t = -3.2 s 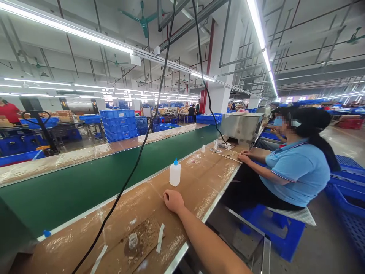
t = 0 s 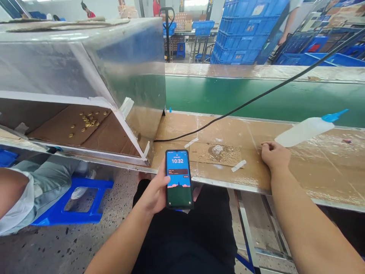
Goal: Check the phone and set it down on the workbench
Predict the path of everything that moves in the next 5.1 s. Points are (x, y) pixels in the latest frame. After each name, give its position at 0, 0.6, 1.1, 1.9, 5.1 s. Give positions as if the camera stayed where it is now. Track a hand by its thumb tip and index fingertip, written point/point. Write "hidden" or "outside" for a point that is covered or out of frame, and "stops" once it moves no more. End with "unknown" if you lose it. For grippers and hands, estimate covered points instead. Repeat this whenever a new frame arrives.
black smartphone: (179, 180) (180, 141) (179, 123) (175, 118) (168, 119)
left hand: (174, 178)/(176, 157) (188, 134)/(182, 130) (187, 115)/(181, 112) (180, 122)/(176, 112) outside
right hand: (264, 146)/(261, 146) (262, 144)/(257, 144) (261, 141)/(253, 143) stops

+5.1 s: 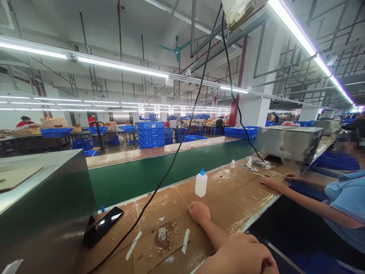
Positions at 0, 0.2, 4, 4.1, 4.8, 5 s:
left hand: outside (250, 251)/(242, 251) unknown

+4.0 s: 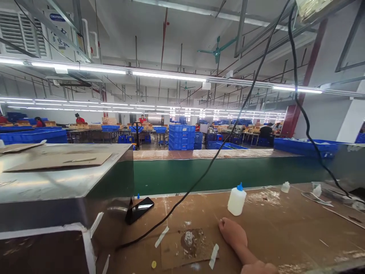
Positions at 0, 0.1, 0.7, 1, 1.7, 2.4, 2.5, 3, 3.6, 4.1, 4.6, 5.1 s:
right hand: (220, 219)/(220, 227) (221, 218)/(220, 225) (220, 214)/(220, 219) stops

